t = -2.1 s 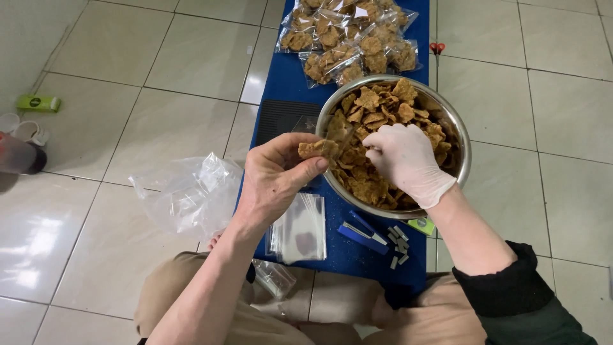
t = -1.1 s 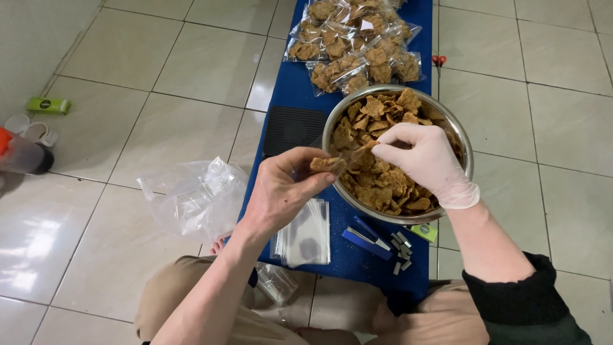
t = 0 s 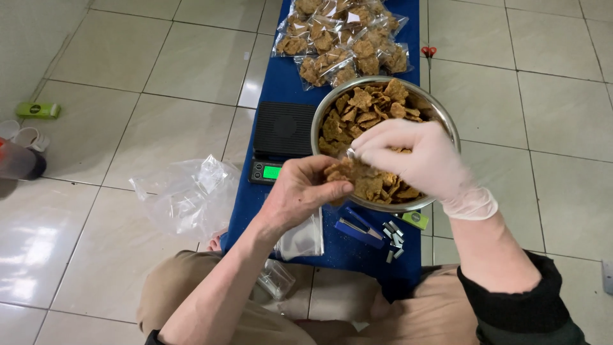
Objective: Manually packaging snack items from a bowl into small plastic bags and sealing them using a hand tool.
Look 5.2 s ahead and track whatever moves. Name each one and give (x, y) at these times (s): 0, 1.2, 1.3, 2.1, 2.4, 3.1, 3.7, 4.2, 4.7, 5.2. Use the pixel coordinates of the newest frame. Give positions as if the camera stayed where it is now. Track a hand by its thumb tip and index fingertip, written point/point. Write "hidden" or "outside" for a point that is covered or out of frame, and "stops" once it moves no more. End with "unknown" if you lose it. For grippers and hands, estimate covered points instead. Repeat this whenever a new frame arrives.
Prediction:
small clear bag of snack chips: (342, 172) (317, 163) (319, 165) (348, 178) (342, 179) (345, 199) (328, 171) (327, 177) (321, 161) (325, 164)
brown snack chip: (351, 163) (352, 151) (356, 146) (353, 173) hidden hidden hidden hidden hidden hidden
left hand: (360, 191)/(355, 176) (330, 174)/(326, 158) (335, 178)/(331, 159) (357, 189)/(353, 172) (358, 184)/(355, 168) (345, 173)/(341, 169) (304, 144)/(306, 142) (308, 145)/(310, 144) (294, 139)/(292, 136) (303, 143)/(300, 137)
right hand: (364, 154)/(359, 161) (362, 150)/(361, 152) (371, 145)/(365, 142) (365, 169)/(364, 173) (364, 174)/(354, 159) (356, 168)/(346, 146) (346, 184)/(341, 167) (336, 192)/(333, 167) (346, 170)/(343, 160) (352, 165)/(345, 142)

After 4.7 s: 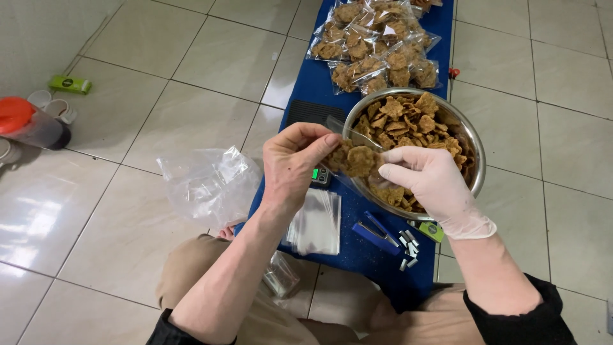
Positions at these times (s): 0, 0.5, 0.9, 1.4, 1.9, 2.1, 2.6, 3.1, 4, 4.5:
small clear bag of snack chips: (354, 159) (359, 163) (364, 174) (341, 148) (313, 124) (319, 128) (313, 132) stops
left hand: (334, 135)/(331, 132) (342, 140)/(338, 134) (365, 153)/(364, 143) (325, 127)/(325, 119) (296, 114)/(295, 111) (302, 118)/(304, 116) (292, 118)/(290, 124) (277, 110)/(269, 119) (286, 121)/(273, 136) (284, 128)/(278, 131)
right hand: (377, 172)/(374, 162) (384, 166)/(379, 144) (371, 170)/(370, 155) (399, 155)/(392, 142) (398, 167)/(390, 162) (395, 171)/(387, 168) (394, 178)/(387, 172) (400, 174)/(392, 169) stops

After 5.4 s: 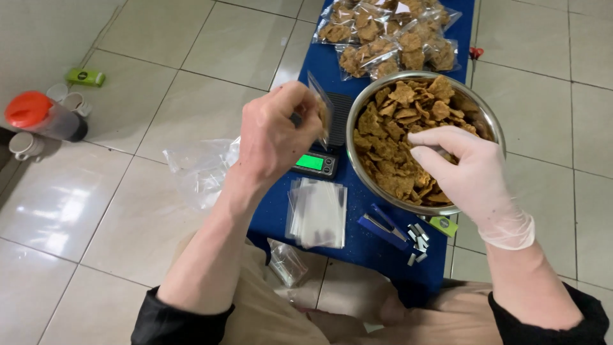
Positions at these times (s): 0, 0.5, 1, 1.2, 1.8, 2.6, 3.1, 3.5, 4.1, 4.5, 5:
small clear bag of snack chips: (321, 115) (387, 198) (359, 135) (327, 121) (330, 126) (361, 162) (377, 189) (385, 194) (381, 189) (379, 176) (369, 180)
brown snack chip: hidden hidden hidden hidden hidden (439, 143) (415, 186) (412, 186) (382, 186) hidden hidden
left hand: (309, 110)/(313, 120) (375, 173)/(384, 173) (366, 154)/(365, 134) (327, 129)/(330, 109) (344, 132)/(340, 111) (364, 181)/(369, 156) (380, 208)/(395, 173) (380, 214)/(394, 178) (384, 209)/(393, 193) (379, 194)/(393, 165) (376, 168)/(367, 161)
right hand: (416, 151)/(409, 139) (397, 165)/(395, 160) (432, 127)/(420, 122) (425, 144)/(419, 136) (390, 155)/(390, 152) (450, 150)/(450, 150) (435, 184)/(428, 189) (432, 179)/(430, 190) (391, 187)/(389, 192) (405, 183)/(399, 175) (398, 174)/(395, 121)

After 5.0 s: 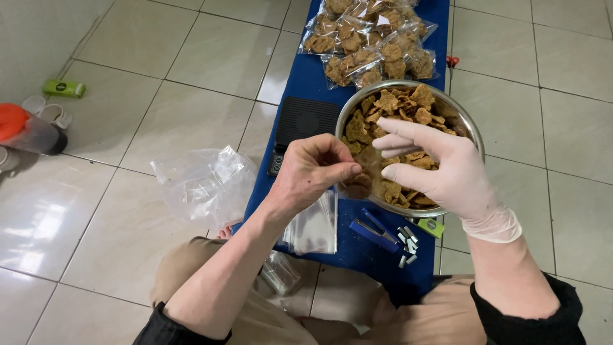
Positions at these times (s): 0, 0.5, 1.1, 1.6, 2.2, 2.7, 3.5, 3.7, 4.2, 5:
small clear bag of snack chips: (357, 182) (335, 174) (302, 117) (299, 122) (298, 121) (298, 122) (361, 181) (365, 179) (379, 166) (380, 174)
left hand: (364, 170)/(355, 164) (330, 149)/(329, 143) (288, 112)/(282, 113) (277, 107)/(269, 128) (271, 104)/(250, 128) (276, 126)/(270, 131) (347, 153)/(351, 156) (358, 150)/(359, 155) (362, 133)/(363, 136) (390, 144)/(385, 135)
right hand: (384, 175)/(380, 125) (379, 154)/(368, 127) (399, 156)/(385, 141) (389, 164)/(384, 152) (399, 164)/(395, 149) (399, 164)/(394, 151) (383, 160)/(381, 132) (382, 166)/(380, 138) (403, 136)/(403, 133) (402, 150)/(401, 130)

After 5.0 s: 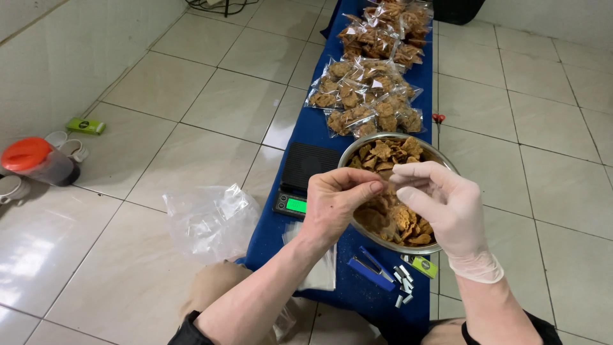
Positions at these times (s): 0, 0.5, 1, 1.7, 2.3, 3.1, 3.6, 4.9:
small clear bag of snack chips: (375, 209) (376, 207) (379, 210) (383, 215) (383, 213) (385, 216) (385, 214) (388, 219)
left hand: (384, 184)/(379, 177) (370, 174)/(374, 169) (374, 184)/(377, 176) (364, 188)/(377, 190) (377, 193)/(377, 176) (370, 187)/(378, 177) (361, 193)/(381, 189) (377, 196)/(382, 193)
right hand: (394, 189)/(393, 173) (395, 185)/(393, 173) (398, 190)/(399, 178) (409, 197)/(405, 189) (401, 195)/(401, 179) (402, 190)/(401, 181) (407, 192)/(405, 190) (408, 195)/(405, 192)

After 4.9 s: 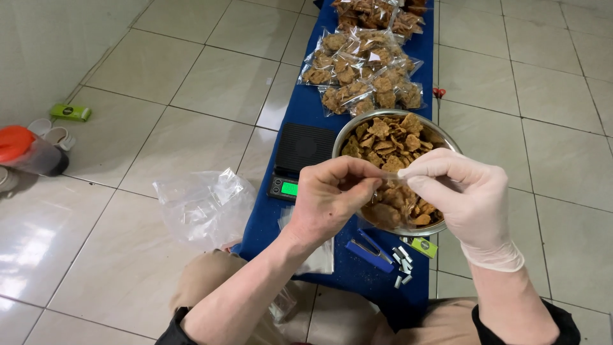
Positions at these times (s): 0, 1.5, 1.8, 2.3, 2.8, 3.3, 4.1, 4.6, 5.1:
small clear bag of snack chips: (388, 204) (349, 207) (311, 187) (323, 200) (325, 220) (350, 240) (365, 247) (366, 249) (361, 247)
blue stapler: (371, 253) (371, 253) (371, 253) (367, 251) (374, 270) (393, 254) (391, 261) (387, 262) (389, 256)
left hand: (375, 180)/(381, 177) (357, 186)/(357, 185) (315, 162)/(315, 163) (328, 176)/(331, 175) (333, 209)/(341, 207) (352, 237)/(359, 242) (358, 246)/(366, 253) (358, 249)/(371, 254) (360, 236)/(361, 242)
right hand: (409, 178)/(405, 176) (402, 200)/(405, 182) (400, 272)/(397, 274) (357, 265)/(372, 227) (366, 286)/(362, 256) (388, 268)/(375, 239) (384, 269)/(375, 254) (382, 271)/(375, 255) (380, 263)/(376, 251)

